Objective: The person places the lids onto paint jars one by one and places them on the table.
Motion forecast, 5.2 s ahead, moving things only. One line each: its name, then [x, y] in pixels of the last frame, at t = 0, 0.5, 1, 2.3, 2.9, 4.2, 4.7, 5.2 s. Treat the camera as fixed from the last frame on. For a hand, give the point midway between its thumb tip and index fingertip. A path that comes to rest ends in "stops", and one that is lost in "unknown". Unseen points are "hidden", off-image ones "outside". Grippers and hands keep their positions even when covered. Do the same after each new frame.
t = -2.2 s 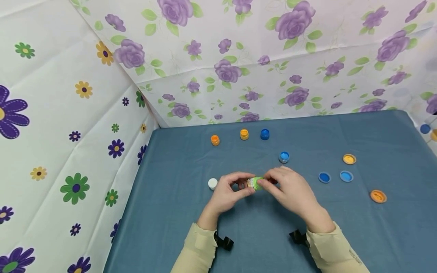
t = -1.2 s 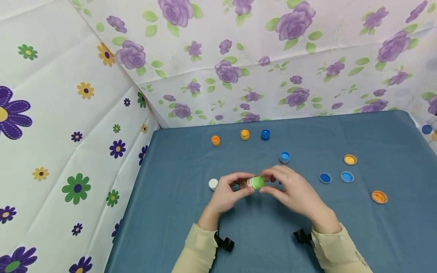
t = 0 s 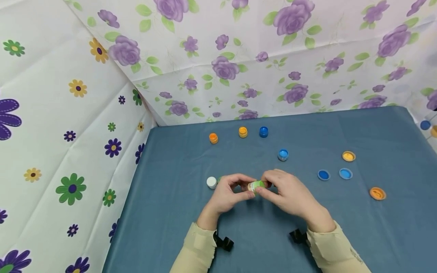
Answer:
light green paint jar: [252, 187] [252, 189] [253, 187] [233, 183] stops
light green lid: [259, 186] [260, 186] [256, 183] [234, 180] stops
light blue paint jar: [283, 155] [283, 155] [283, 155] [283, 155] [283, 155] [283, 155] [283, 155] [278, 164]
left hand: [252, 186] [252, 191] [254, 183] [234, 180] [232, 181] [275, 154] [279, 153] [275, 164]
right hand: [256, 188] [258, 189] [254, 187] [269, 189] [269, 190] [322, 175] [323, 174] [341, 167]

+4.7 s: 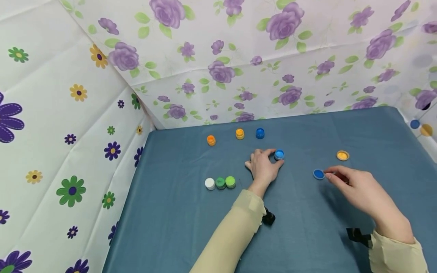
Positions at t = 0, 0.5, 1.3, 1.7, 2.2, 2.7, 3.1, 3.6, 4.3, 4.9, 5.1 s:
light blue paint jar: [279, 155] [274, 164] [264, 180] [261, 176] [260, 174] [260, 174] [259, 175] [258, 175] [259, 177] [263, 179] [260, 176]
light blue lid: [339, 172] [339, 172] [339, 172] [340, 172] [338, 173] [310, 160] [272, 168] [266, 172] [265, 175] [270, 178] [266, 175]
left hand: [275, 154] [272, 164] [262, 181] [258, 176] [257, 174] [256, 175] [256, 176] [254, 175] [256, 176] [260, 179] [257, 176]
right hand: [318, 172] [335, 165] [330, 166] [330, 169] [330, 171] [300, 159] [266, 167] [261, 170] [260, 175] [274, 181] [275, 175]

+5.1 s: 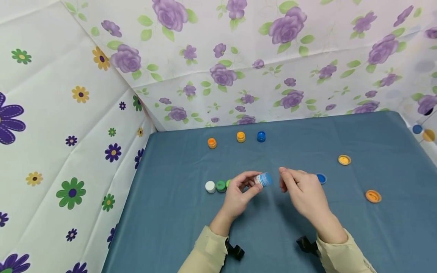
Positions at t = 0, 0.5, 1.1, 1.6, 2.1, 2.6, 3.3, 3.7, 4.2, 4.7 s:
light blue paint jar: [261, 180] [260, 180] [261, 183] [259, 182] [254, 179] [257, 182] [260, 184] [259, 183] [258, 181] [249, 180]
light blue lid: [267, 179] [266, 179] [267, 182] [264, 183] [260, 180] [263, 179] [263, 179] [263, 179] [260, 178] [249, 178]
right hand: [277, 179] [266, 179] [262, 183] [264, 183] [258, 177] [257, 176] [260, 175] [260, 175] [261, 175] [282, 173]

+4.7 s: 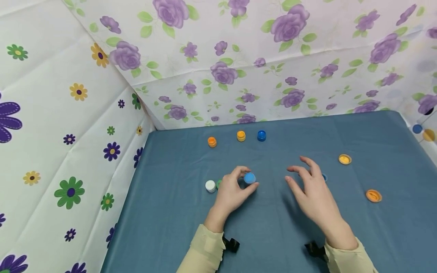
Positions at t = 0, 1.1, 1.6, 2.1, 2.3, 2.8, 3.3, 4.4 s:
light blue paint jar: [249, 180] [241, 186] stops
light blue lid: [250, 177] [241, 183] stops
orange paint jar: [212, 142] [212, 142] [212, 142] [212, 142] [212, 142] [212, 142] [213, 142] [206, 151]
left hand: [251, 178] [242, 184] [244, 181] [227, 165] [210, 155] [203, 143] [211, 141] [206, 148]
right hand: [282, 173] [278, 179] [278, 181] [279, 193] [288, 195] [309, 192] [332, 191] [375, 197]

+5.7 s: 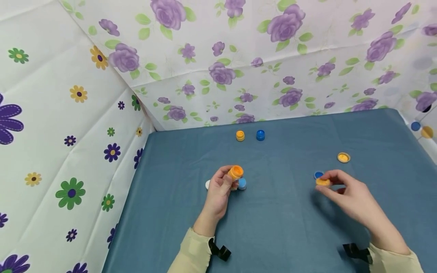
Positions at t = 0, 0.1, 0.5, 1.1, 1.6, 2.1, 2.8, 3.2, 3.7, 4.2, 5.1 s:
orange paint jar: [236, 174] [237, 174] [249, 180] [256, 185] [256, 187] [258, 190] [260, 192] [257, 188] [260, 192] [260, 193] [261, 196]
orange lid: [323, 182] [313, 181] [289, 179] [271, 182] [264, 186] [265, 189] [267, 190] [263, 187] [266, 191] stops
left hand: [230, 170] [233, 172] [245, 178] [252, 182] [253, 184] [255, 186] [256, 189] [253, 184] [258, 189] [260, 193] [260, 194]
right hand: [312, 180] [302, 178] [280, 178] [265, 182] [260, 186] [260, 188] [265, 192] [261, 186] [263, 195] stops

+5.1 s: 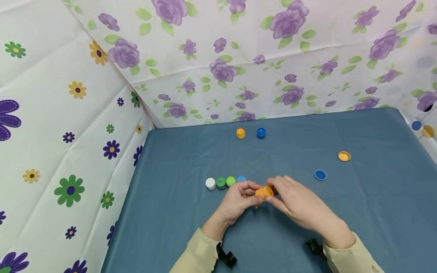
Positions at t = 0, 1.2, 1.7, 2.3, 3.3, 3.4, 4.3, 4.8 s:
orange paint jar: [262, 194] [262, 188] [255, 183] stops
orange lid: [268, 192] [264, 184] [255, 180] stops
yellow paint jar: [240, 133] [240, 133] [240, 133] [240, 133] [240, 133] [241, 133] [231, 130] [235, 157]
left hand: [261, 192] [263, 187] [254, 181] [253, 180] [235, 137] [237, 136] [230, 133] [236, 155]
right hand: [262, 193] [277, 187] [288, 190] [288, 187] [330, 170] [328, 170] [345, 158] [333, 152]

